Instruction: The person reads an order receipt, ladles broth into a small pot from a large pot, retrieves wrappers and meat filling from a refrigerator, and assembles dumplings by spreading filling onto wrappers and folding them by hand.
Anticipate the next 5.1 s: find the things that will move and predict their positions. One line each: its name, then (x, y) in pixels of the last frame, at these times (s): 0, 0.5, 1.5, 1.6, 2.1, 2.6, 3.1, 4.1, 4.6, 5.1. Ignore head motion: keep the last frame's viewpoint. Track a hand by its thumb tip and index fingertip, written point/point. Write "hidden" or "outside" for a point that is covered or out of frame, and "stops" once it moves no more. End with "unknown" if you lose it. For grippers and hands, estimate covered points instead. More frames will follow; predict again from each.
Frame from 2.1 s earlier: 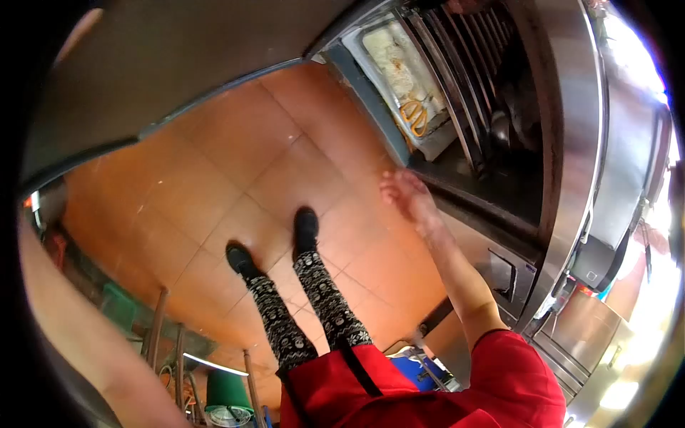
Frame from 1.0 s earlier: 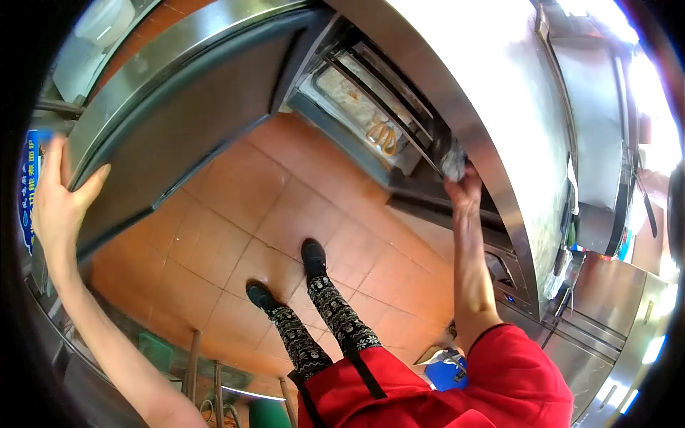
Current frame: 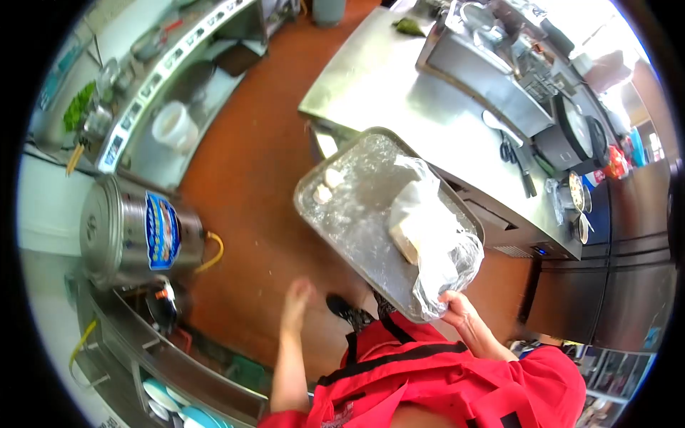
floured metal tray: (385, 223) (382, 101) (376, 38) (378, 44) (376, 36) (384, 42) (383, 49) stops
clear plastic wrapper bag: (420, 219) (420, 219) (420, 219) (420, 219) (420, 219) (420, 219) (420, 219) (381, 76) (372, 131) (379, 141)
crumpled clear plastic bag: (449, 273) (401, 138) (367, 54) (369, 61) (370, 44) stops
stack of dumpling wrappers: (417, 235) (417, 235) (417, 235) (417, 235) (417, 235) (417, 235) (417, 235) (384, 38) (387, 66) (394, 54)
flat metal filling spatula: hidden hidden hidden hidden hidden hidden hidden (405, 57) (414, 75) (402, 86)
green cloth: (408, 27) (408, 27) (408, 27) (408, 27) (408, 27) (408, 27) (422, 27) stops
left hand: (310, 288)/(307, 280) (264, 280)/(266, 277) (250, 84)/(254, 87) (239, 66)/(242, 68) (266, 47)/(270, 50) (382, 6)/(390, 6) (419, 30)/(430, 28) (397, 21)/(404, 21) (399, 62)/(414, 62) (398, 55)/(411, 58)
right hand: (440, 299)/(428, 280) (386, 149)/(385, 145) (357, 59)/(356, 59) (360, 66)/(357, 67) (376, 59)/(382, 73) (409, 48)/(413, 50) (404, 52)/(405, 55) (385, 50)/(391, 52) (399, 66)/(403, 72) (390, 75)/(396, 83)

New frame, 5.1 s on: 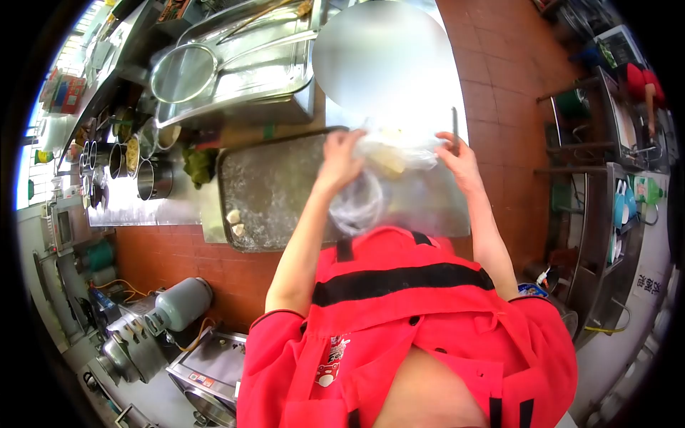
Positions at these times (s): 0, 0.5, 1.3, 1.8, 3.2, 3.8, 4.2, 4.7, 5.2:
clear plastic wrapper bag: (396, 150) (387, 150) (380, 155) (360, 141) (381, 155) (385, 156) (365, 116) (372, 114) (344, 120)
stack of dumpling wrappers: (391, 156) (391, 156) (391, 156) (391, 156) (392, 155) (400, 166) (417, 113) (440, 73) (339, 203)
flat metal filling spatula: (455, 131) (484, 142) (437, 156) (397, 124) (398, 151) (400, 156) (450, 116) (495, 50) hidden
left hand: (359, 155)/(359, 134) (329, 122)/(331, 121) (309, 148)/(316, 144) (371, 137)/(379, 119) (386, 140)/(387, 146) (383, 132)/(386, 136) (379, 93)/(377, 96) (357, 104)/(363, 101) (284, 219)/(286, 211)
right hand: (437, 150)/(438, 139) (466, 144)/(465, 142) (438, 164)/(433, 150) (406, 133)/(409, 130) (412, 174)/(400, 144) (414, 178)/(403, 153) (430, 130)/(438, 108) (463, 73)/(467, 48) (348, 200)/(344, 176)

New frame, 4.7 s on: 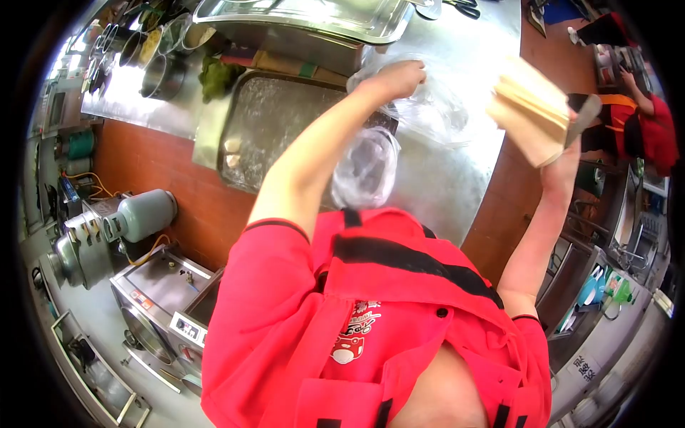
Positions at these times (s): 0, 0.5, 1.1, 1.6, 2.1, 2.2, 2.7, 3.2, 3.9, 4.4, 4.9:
clear plastic wrapper bag: (423, 102) (404, 96) (404, 96) (404, 96) (452, 120) (462, 94) (578, 170) (590, 115) (590, 36) hidden hidden
crumpled clear plastic bag: (365, 168) (365, 168) (358, 177) (354, 160) (366, 153) stops
stack of dumpling wrappers: (530, 110) (355, 174) (356, 163) (361, 155) stops
flat metal filling spatula: (581, 120) hidden hidden (452, 122) hidden hidden hidden hidden hidden hidden hidden
left hand: (416, 85)/(422, 85) (292, 169)/(296, 160) (332, 153)/(329, 152) (330, 146)/(326, 131) (441, 114)/(444, 98) (453, 92)/(448, 81) (571, 197)/(575, 190) (598, 115)/(606, 100) (595, 32)/(586, 23) (580, 25)/(576, 24) (579, 32)/(575, 33)
right hand: (545, 121)/(558, 101) (366, 175)/(371, 148) (362, 166)/(369, 147) (438, 129)/(431, 130) (470, 203)/(465, 201) (455, 192)/(453, 181) (577, 188)/(570, 175) (594, 111)/(590, 106) (594, 38)/(591, 35) unknown

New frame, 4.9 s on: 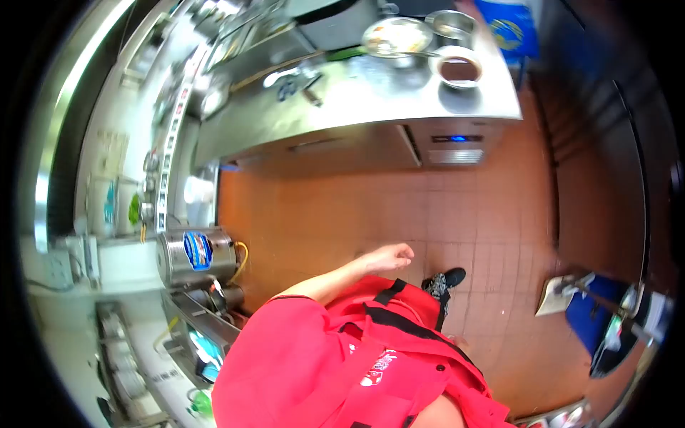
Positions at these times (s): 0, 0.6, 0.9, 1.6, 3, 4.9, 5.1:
stainless steel refrigerator door: (316, 153) (316, 153) (310, 155) (297, 161) (245, 192) (235, 206) (238, 202)
bowl of meat filling: hidden hidden hidden hidden hidden (260, 206) (247, 216)
clear cling film: hidden hidden hidden hidden hidden (261, 204) (248, 213)
left hand: (410, 262)/(412, 258) (253, 195)/(258, 195) (247, 167)/(252, 168) (246, 161)/(260, 158) (208, 216)/(199, 213) (197, 216)/(188, 215) (201, 217)/(195, 218)
right hand: (455, 339)/(454, 339) (267, 174)/(266, 170) (230, 143)/(225, 140) (230, 143)/(225, 142) (260, 119)/(259, 122) (258, 204)/(263, 202) (248, 206)/(252, 204)

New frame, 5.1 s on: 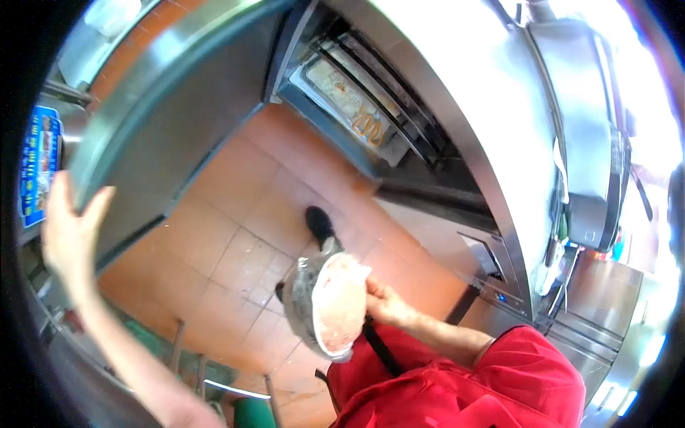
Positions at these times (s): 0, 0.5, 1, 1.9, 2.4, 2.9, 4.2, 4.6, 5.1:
stainless steel refrigerator door: (177, 112) (315, 179) hidden hidden hidden hidden hidden hidden hidden
flat metal filling spatula: hidden (491, 15) (491, 15) (491, 15) (497, 33) (501, 48) hidden hidden hidden
bowl of meat filling: (326, 304) (602, 255) (621, 109) (584, 19) hidden hidden hidden hidden hidden
clear cling film: (337, 304) (548, 216) (559, 96) (528, 72) outside hidden outside (610, 68) (598, 60)
left hand: (98, 192)/(71, 173) (362, 295)/(291, 257) (514, 204)/(490, 176) (473, 27)/(464, 32) outside unknown
right hand: (352, 291)/(344, 273) (566, 234)/(553, 216) (578, 135)/(559, 116) (558, 96)/(536, 101) (574, 49)/(550, 60) (508, 30)/(509, 36) (595, 82)/(563, 76) (631, 220)/(596, 228) (614, 95)/(603, 83)

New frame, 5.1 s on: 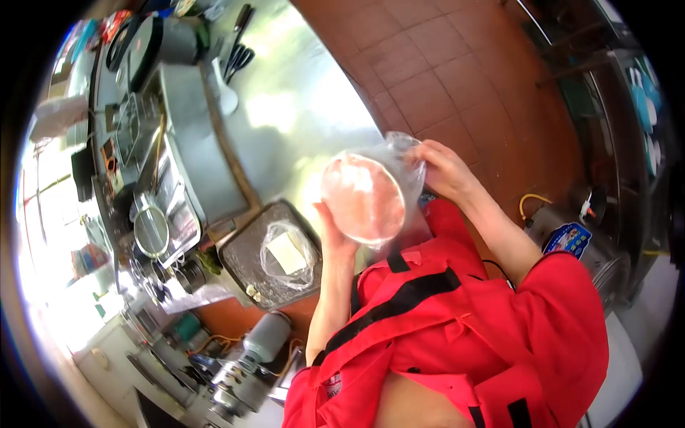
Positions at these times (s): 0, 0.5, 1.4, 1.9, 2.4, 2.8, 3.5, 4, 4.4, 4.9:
bowl of meat filling: (364, 199) (350, 234) (313, 241) (313, 241) (313, 241) (313, 229) (302, 215) stops
clear cling film: (394, 166) (370, 209) (320, 225) (316, 195) (318, 180) hidden hidden hidden hidden hidden
single square dumpling wrapper: hidden hidden hidden hidden hidden hidden (272, 268) (271, 280) (274, 296) (290, 284)
left hand: (310, 203)/(340, 179) (310, 226)/(333, 214) (304, 202)/(319, 196) (304, 210)/(300, 204) (289, 195)/(295, 194) (293, 250)/(313, 230) (283, 287)/(284, 275) (266, 301)/(272, 287) (254, 305)/(267, 275) (279, 288)/(282, 272)
right hand: (419, 154)/(414, 157) (384, 182)/(377, 186) (294, 239)/(287, 235) (315, 161)/(312, 171) (351, 162)/(345, 164) (348, 175)/(340, 177) (289, 277)/(283, 272) (269, 278)/(272, 270) (254, 230)/(257, 223) (278, 167)/(282, 162)

